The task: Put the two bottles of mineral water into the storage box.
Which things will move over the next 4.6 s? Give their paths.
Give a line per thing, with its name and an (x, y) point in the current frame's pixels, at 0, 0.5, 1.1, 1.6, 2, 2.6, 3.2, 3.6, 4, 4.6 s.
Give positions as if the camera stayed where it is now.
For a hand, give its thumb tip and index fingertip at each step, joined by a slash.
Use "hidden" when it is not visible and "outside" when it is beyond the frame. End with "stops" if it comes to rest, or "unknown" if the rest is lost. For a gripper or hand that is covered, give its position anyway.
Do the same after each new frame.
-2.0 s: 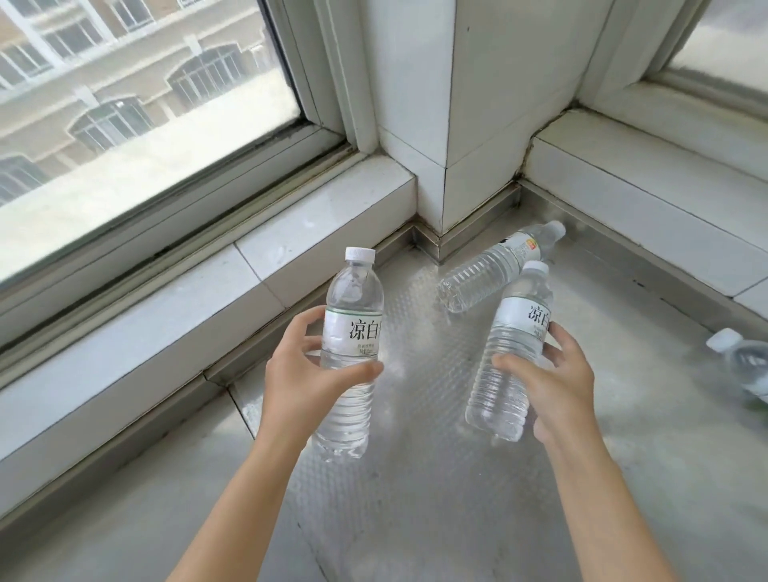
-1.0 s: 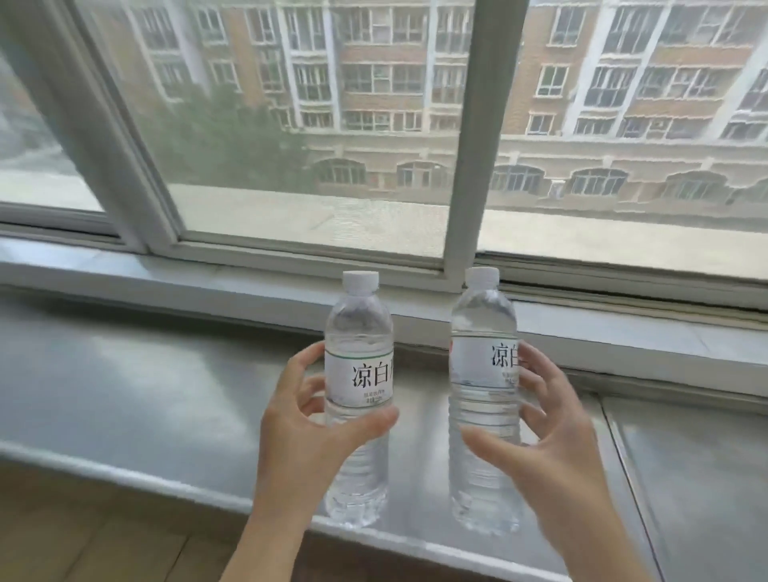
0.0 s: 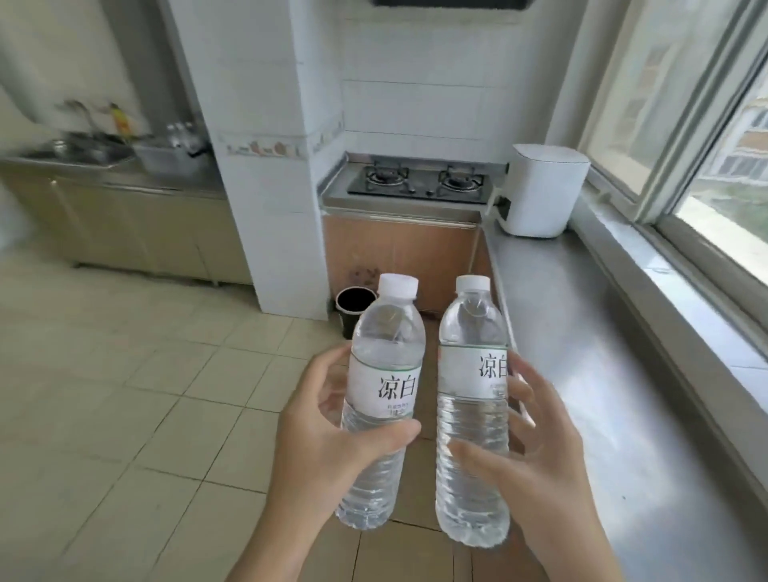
clear water bottle with white label: (382, 402) (197, 297) (68, 199) (19, 148) outside outside (38, 97) (68, 93) (115, 101) (148, 117)
clear water bottle with white label: (473, 410) (278, 287) (152, 200) (92, 157) (51, 141) (48, 124) (77, 107) (99, 106) (133, 110) (161, 124)
left hand: (422, 442)/(368, 346) (242, 325)/(184, 278) (108, 220)/(64, 196) (50, 169)/(8, 149) (13, 150)/outside (17, 128)/outside (54, 110)/(43, 101) (81, 106)/(75, 95) (126, 112)/(122, 102) (157, 129)/(154, 121)
right hand: (443, 457)/(493, 358) (271, 324)/(282, 250) (149, 228)/(152, 174) (92, 177)/(90, 136) (49, 157)/(50, 123) (46, 137)/(50, 109) (77, 122)/(78, 96) (97, 118)/(106, 99) (130, 123)/(142, 104) (156, 131)/(169, 124)

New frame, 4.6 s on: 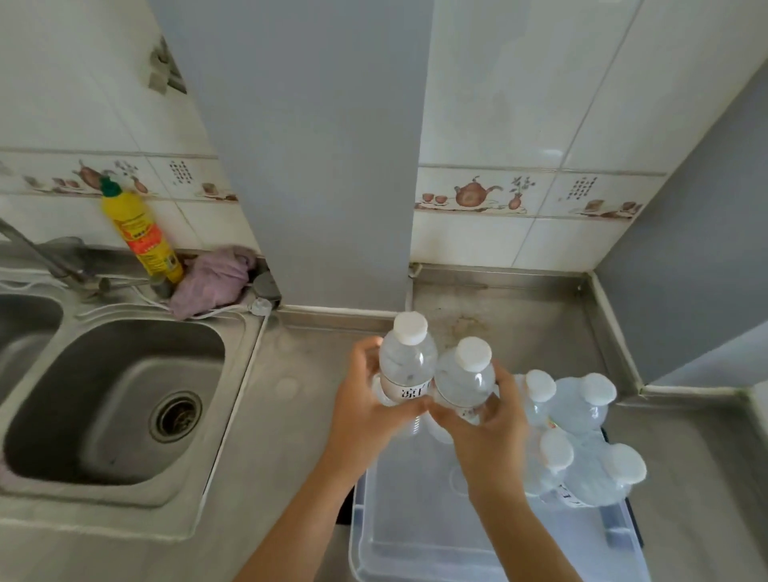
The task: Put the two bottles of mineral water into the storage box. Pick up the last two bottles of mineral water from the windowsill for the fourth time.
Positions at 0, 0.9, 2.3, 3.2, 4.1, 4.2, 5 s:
clear water bottle with white label: (406, 377) (403, 396) outside hidden hidden hidden hidden
clear water bottle with white label: (462, 394) (452, 401) outside hidden hidden hidden hidden
left hand: (433, 404)/(392, 345) (428, 413)/(403, 359) outside unknown
right hand: (425, 408)/(473, 363) (443, 409)/(469, 355) unknown

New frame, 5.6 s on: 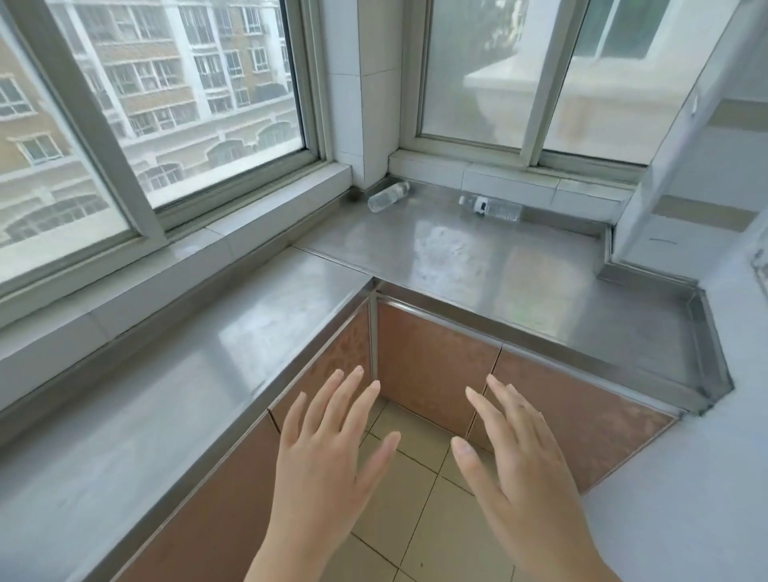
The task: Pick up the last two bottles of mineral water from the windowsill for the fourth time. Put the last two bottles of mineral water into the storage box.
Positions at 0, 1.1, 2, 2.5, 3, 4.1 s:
clear water bottle with white label: (388, 197) (388, 197) (390, 193) (392, 194) (425, 179) (470, 164)
clear water bottle with black-marked label: (492, 208) (492, 208) (491, 205) (490, 210) (476, 191) (516, 201)
left hand: (391, 435)/(376, 391) (429, 200)/(419, 198) (397, 208)/(398, 193) (397, 202)/(390, 186) (433, 188)/(419, 173) (478, 188)/(482, 160)
right hand: (464, 439)/(466, 390) (464, 184)/(469, 185) (484, 220)/(485, 201) (486, 221)/(485, 204) (468, 200)/(477, 185) (498, 202)/(537, 188)

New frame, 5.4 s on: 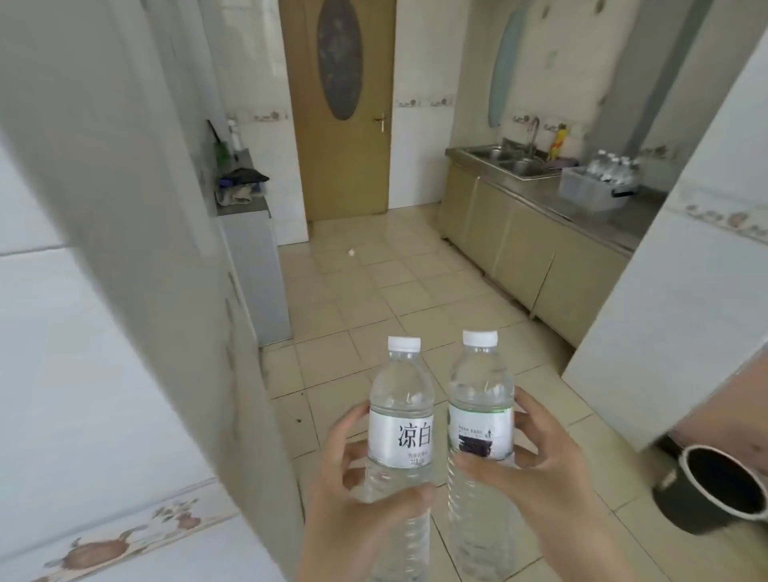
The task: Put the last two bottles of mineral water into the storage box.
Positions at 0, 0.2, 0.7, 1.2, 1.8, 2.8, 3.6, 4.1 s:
clear water bottle with white label: (400, 462) (439, 370) (490, 267) (515, 201) (519, 163) (577, 141) (593, 151) (590, 165)
clear water bottle with black-marked label: (481, 456) (510, 385) (533, 294) (550, 219) (545, 178) (595, 149) (601, 154) (599, 168)
left hand: (441, 518)/(383, 409) (464, 405)/(429, 330) (507, 283)/(485, 240) (528, 209)/(509, 184) (526, 167)/(518, 152) (581, 146)/(577, 134) (593, 156)/(597, 147) (591, 171)/(596, 159)
right hand: (452, 473)/(494, 390) (483, 393)/(530, 338) (516, 298)/(550, 267) (538, 224)/(563, 200) (536, 183)/(557, 166) (588, 153)/(607, 140) (591, 155)/(613, 149) (590, 171)/(606, 163)

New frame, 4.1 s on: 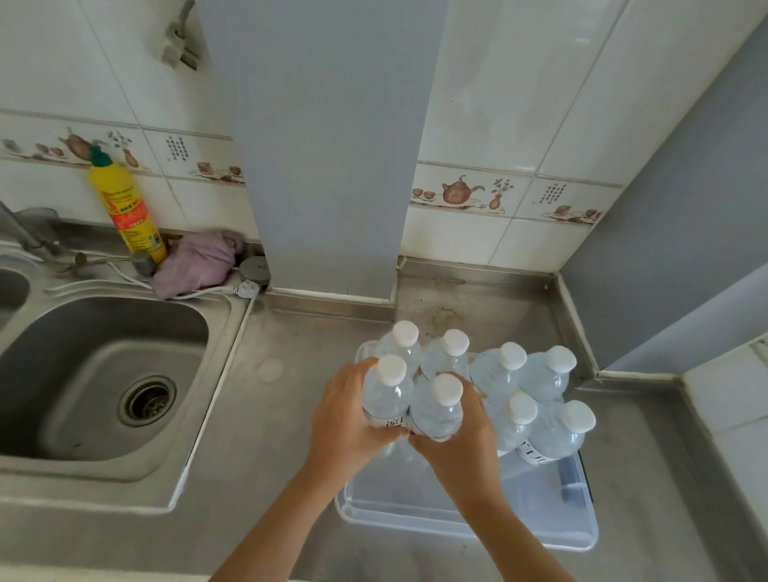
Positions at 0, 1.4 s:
clear water bottle with white label: (385, 402) (393, 425)
clear water bottle with black-marked label: (434, 418) (450, 446)
right hand: (408, 431)/(435, 381) (448, 447)/(454, 389)

